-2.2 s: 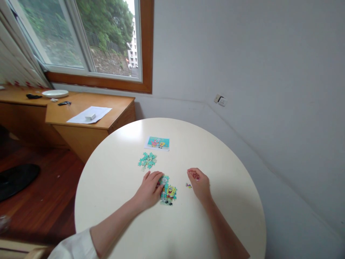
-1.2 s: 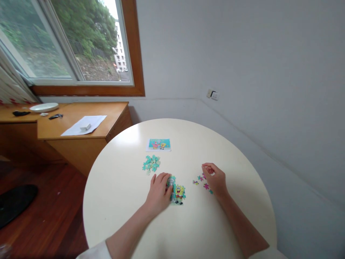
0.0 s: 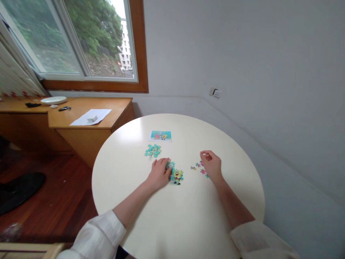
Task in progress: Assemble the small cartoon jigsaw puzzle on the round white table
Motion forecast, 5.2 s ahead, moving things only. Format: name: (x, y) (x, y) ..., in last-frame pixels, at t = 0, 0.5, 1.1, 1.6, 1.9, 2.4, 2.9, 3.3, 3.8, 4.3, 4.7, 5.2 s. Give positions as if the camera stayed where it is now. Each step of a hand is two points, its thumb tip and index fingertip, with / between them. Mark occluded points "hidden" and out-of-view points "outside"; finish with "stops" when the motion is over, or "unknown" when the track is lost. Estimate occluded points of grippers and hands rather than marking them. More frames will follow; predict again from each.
left hand: (169, 168)/(171, 160) (170, 170)/(170, 161) (168, 167)/(169, 159) (167, 165)/(168, 158) (167, 165)/(168, 158) (167, 165)/(168, 158) (167, 166)/(168, 158) (167, 166)/(168, 158) (167, 166)/(169, 159) (164, 164)/(167, 158) stops
right hand: (201, 153)/(200, 154) (201, 155)/(201, 155) (208, 160)/(204, 160) (210, 160)/(206, 159) (210, 160)/(206, 159) (209, 160)/(205, 159) (209, 161)/(205, 159) (210, 160)/(204, 159) (206, 162)/(205, 159) (204, 162)/(204, 161) (205, 161)/(204, 160) (208, 161)/(205, 160)

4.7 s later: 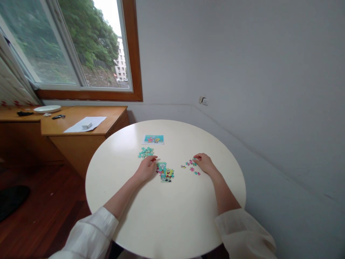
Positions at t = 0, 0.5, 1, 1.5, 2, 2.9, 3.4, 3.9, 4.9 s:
green and yellow puzzle piece: (198, 164) (198, 164) (198, 164) (198, 163) (200, 162) (192, 152) (188, 156) (187, 158) (186, 159)
right hand: (193, 160)/(193, 159) (196, 159)/(194, 158) (198, 162)/(198, 163) (196, 164)/(197, 163) (197, 164)/(197, 163) (190, 151)/(189, 151) (188, 155)/(188, 155) (188, 157)/(186, 157) (190, 162)/(190, 161)

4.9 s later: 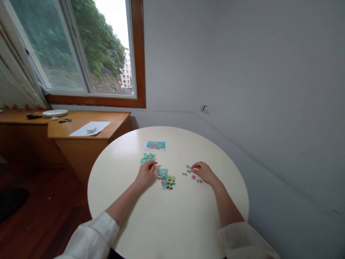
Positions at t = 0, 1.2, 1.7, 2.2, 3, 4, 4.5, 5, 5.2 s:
pink puzzle piece: (192, 169) (170, 162) (168, 163) (166, 166) (164, 166) (159, 177) stops
left hand: (154, 166)/(157, 164) (164, 164)/(165, 157) (166, 162)/(167, 161) (165, 164)/(166, 161) (165, 168)/(166, 165) (160, 177)/(156, 177) (159, 180)/(157, 180) stops
right hand: (192, 170)/(192, 169) (170, 160)/(171, 159) (167, 160)/(169, 161) (165, 164)/(167, 164) (165, 165)/(166, 165) (163, 173)/(160, 172) stops

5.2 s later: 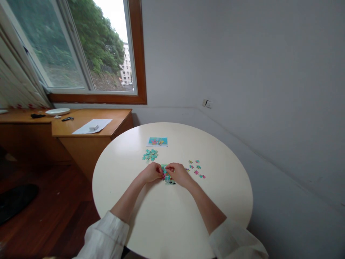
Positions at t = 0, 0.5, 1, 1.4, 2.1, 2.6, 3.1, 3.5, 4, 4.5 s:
left hand: (163, 176)/(160, 175) (162, 175)/(160, 175) (162, 177)/(160, 177) (162, 168)/(158, 169) (162, 165)/(162, 166) (164, 168)/(166, 167) (163, 168)/(165, 167) (163, 167)/(165, 167) (158, 161)/(161, 161) (160, 166)/(165, 162)
right hand: (167, 170)/(164, 170) (167, 171)/(164, 170) (167, 171)/(164, 171) (172, 164)/(168, 164) (193, 158)/(196, 161) (204, 158)/(207, 160) (201, 155)/(205, 160) (199, 154)/(205, 160) (198, 155)/(206, 161) (200, 155)/(202, 158)

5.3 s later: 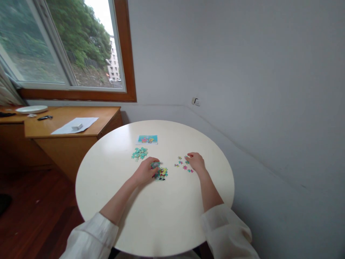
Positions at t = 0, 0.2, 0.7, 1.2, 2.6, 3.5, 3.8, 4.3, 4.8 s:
pink puzzle piece: (185, 167) (185, 167) (185, 167) (185, 167) (185, 167) (183, 165) (183, 165) (182, 164) (166, 160)
left hand: (158, 168)/(160, 163) (163, 177)/(161, 161) (162, 180)/(161, 163) (162, 179)/(161, 163) (150, 159)/(152, 156) (150, 159)/(152, 156) (150, 159)/(152, 156) (150, 159)/(152, 156) (155, 162)/(157, 162)
right hand: (186, 157)/(187, 155) (186, 158)/(186, 157) (186, 158)/(186, 157) (186, 159)/(185, 157) (184, 168)/(185, 167) (183, 167)/(180, 164) (182, 167)/(182, 165) (181, 166)/(182, 165) (165, 160)/(167, 158)

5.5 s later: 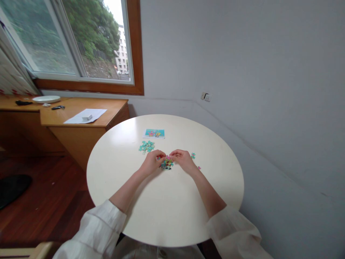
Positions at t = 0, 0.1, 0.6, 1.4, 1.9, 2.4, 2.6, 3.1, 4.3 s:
pink puzzle piece: (168, 157) (168, 157) (166, 153) (153, 143) (154, 149) (157, 159) stops
left hand: (165, 157)/(166, 158) (165, 157)/(166, 158) (163, 153)/(163, 154) (154, 144)/(151, 147) (153, 150)/(152, 151) (155, 158)/(154, 159) (156, 158)/(152, 160) (156, 159)/(158, 158) (156, 163)/(154, 163)

